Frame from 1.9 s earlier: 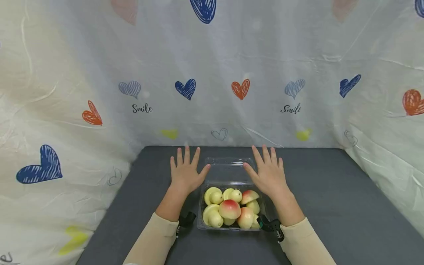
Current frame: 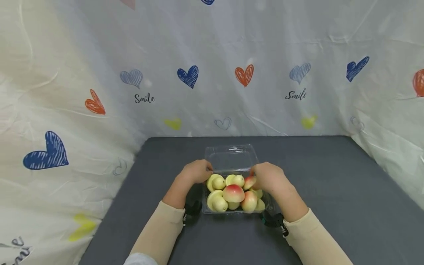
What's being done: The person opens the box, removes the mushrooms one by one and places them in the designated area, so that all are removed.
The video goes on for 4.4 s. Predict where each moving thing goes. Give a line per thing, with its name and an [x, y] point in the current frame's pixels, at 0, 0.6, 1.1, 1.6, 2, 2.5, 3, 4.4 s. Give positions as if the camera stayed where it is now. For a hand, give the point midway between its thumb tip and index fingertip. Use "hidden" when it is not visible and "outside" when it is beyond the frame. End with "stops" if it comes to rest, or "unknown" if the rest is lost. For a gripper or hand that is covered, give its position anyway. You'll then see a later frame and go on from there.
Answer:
toy mushroom with red-tinged cap: [252, 185] [252, 180] [252, 176] [252, 173] [256, 170] [265, 163] [273, 161] [277, 165]
right hand: [252, 183] [248, 181] [249, 176] [249, 171] [253, 167] [264, 160] [272, 157] [275, 162]

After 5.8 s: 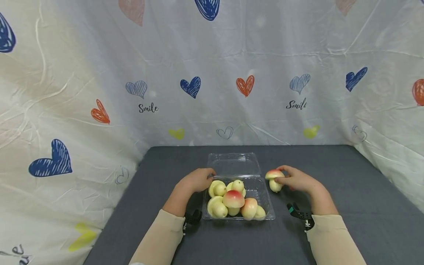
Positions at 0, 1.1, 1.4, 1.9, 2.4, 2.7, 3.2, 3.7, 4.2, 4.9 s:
right hand: [273, 176] [278, 175] [282, 173] [277, 173] [263, 182] [260, 189] [254, 201] [252, 209] [246, 211] [240, 205]

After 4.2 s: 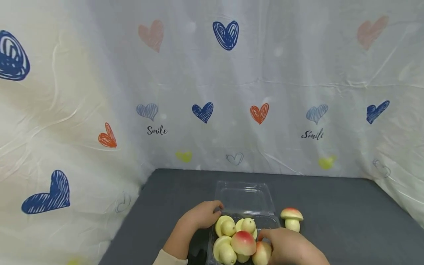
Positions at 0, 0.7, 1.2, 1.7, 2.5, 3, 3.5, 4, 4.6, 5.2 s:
toy mushroom with red-tinged cap: [263, 253] [261, 247] [263, 248] [267, 242] [273, 241] [274, 236] [276, 229] [285, 223] [296, 218] [303, 213]
right hand: [260, 258] [254, 251] [258, 256] [266, 245] [273, 242] [272, 234] [274, 226] [284, 220] [295, 214] [301, 210]

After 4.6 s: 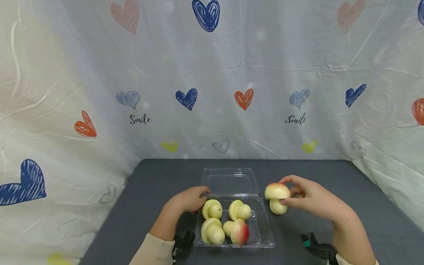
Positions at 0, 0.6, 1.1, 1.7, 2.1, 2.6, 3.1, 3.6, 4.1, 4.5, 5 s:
toy mushroom with red-tinged cap: [278, 197] [285, 193] [293, 192] [299, 194] [298, 197] [296, 199] stops
right hand: [277, 194] [283, 191] [293, 189] [299, 191] [299, 194] [297, 196] [295, 196] [298, 195] [304, 190] [299, 187] [281, 191]

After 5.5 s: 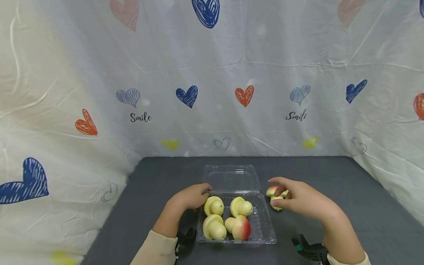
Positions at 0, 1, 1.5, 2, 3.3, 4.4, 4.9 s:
toy mushroom with red-tinged cap: [241, 207] [241, 207] [241, 206] [240, 207] [239, 208] [242, 202] [247, 197]
right hand: [267, 194] [241, 202] [240, 205] [242, 208] [239, 208] [240, 199] [246, 194]

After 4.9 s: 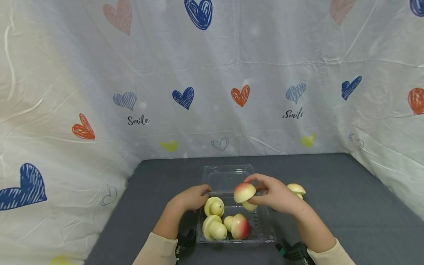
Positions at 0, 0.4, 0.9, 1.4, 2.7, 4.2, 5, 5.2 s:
toy mushroom with red-tinged cap: [246, 197] [255, 190] [264, 186] [277, 187] [307, 183] [316, 193] stops
right hand: [245, 193] [254, 187] [264, 182] [276, 184] [305, 179] [319, 189] stops

